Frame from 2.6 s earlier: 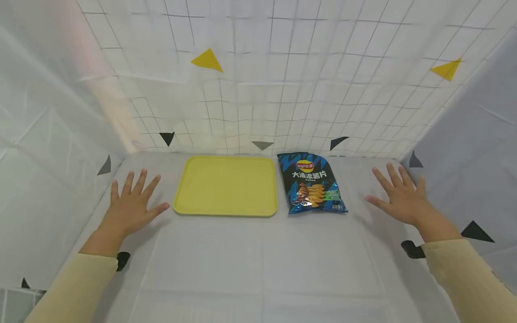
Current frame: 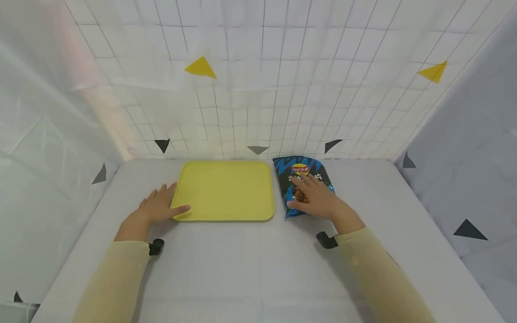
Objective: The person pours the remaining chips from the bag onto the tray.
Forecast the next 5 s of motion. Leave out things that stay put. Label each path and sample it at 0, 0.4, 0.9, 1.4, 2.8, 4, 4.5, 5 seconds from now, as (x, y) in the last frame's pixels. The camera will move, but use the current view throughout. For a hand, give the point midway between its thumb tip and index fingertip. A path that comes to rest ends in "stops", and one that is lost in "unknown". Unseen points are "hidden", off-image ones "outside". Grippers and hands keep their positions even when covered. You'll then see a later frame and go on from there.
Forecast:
blue chip bag: (304, 186) (304, 186) (304, 186) (306, 185) (313, 182) (307, 171) (303, 170) (322, 168)
right hand: (295, 190) (289, 191) (284, 194) (283, 197) (295, 192) (302, 180) (307, 180) (331, 178)

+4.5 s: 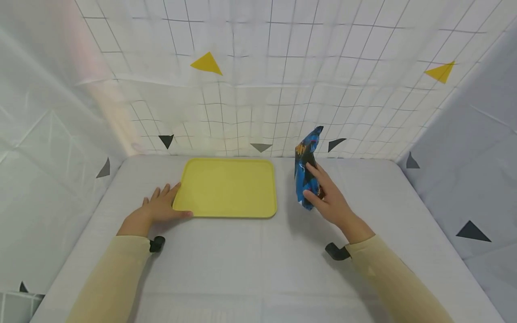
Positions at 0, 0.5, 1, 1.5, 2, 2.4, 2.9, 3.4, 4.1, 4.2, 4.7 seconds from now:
blue chip bag: (308, 168) (326, 167) (332, 166) (329, 165) (325, 164) (322, 163) (319, 164) (318, 165) (313, 166) (312, 166) (303, 165)
right hand: (311, 178) (335, 177) (347, 174) (343, 175) (338, 181) (333, 184) (330, 184) (333, 184) (330, 184) (330, 184) (322, 182)

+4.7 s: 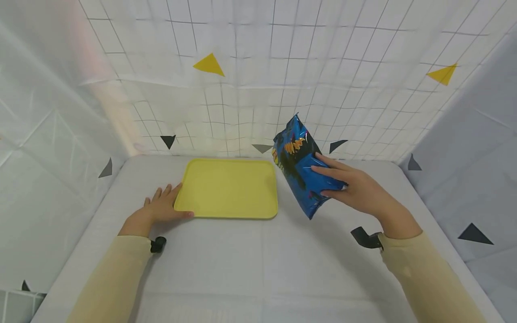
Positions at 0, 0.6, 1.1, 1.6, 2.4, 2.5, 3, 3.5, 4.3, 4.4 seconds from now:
blue chip bag: (305, 166) (291, 165) (281, 168) (272, 169) (271, 173) (271, 174) (265, 171) (267, 172) (271, 170) (273, 173)
right hand: (324, 183) (309, 178) (297, 179) (287, 177) (280, 176) (280, 176) (275, 174) (278, 173) (281, 170) (281, 169)

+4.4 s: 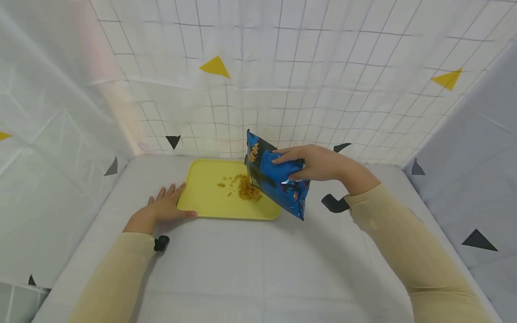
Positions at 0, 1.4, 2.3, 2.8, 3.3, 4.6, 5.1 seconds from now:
blue chip bag: (276, 174) (269, 171) (261, 172) (261, 174) (259, 169) (262, 168) (255, 168)
right hand: (285, 170) (279, 172) (270, 173) (269, 172) (268, 168) (271, 162) (265, 165)

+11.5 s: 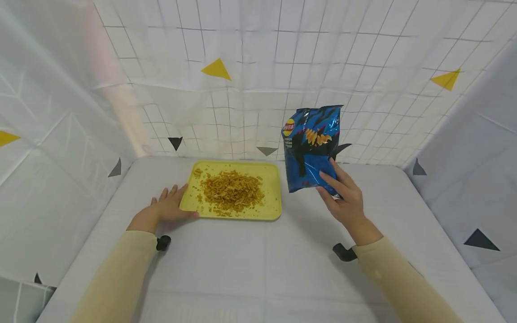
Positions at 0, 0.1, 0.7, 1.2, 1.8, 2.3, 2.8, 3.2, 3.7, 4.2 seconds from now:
blue chip bag: (312, 149) (317, 150) (326, 161) (334, 167) (344, 170) (351, 173) (356, 176) (361, 180) (349, 182) (334, 168)
right hand: (326, 182) (330, 182) (339, 189) (348, 193) (358, 195) (362, 195) (363, 195) (368, 197) (352, 198) (336, 191)

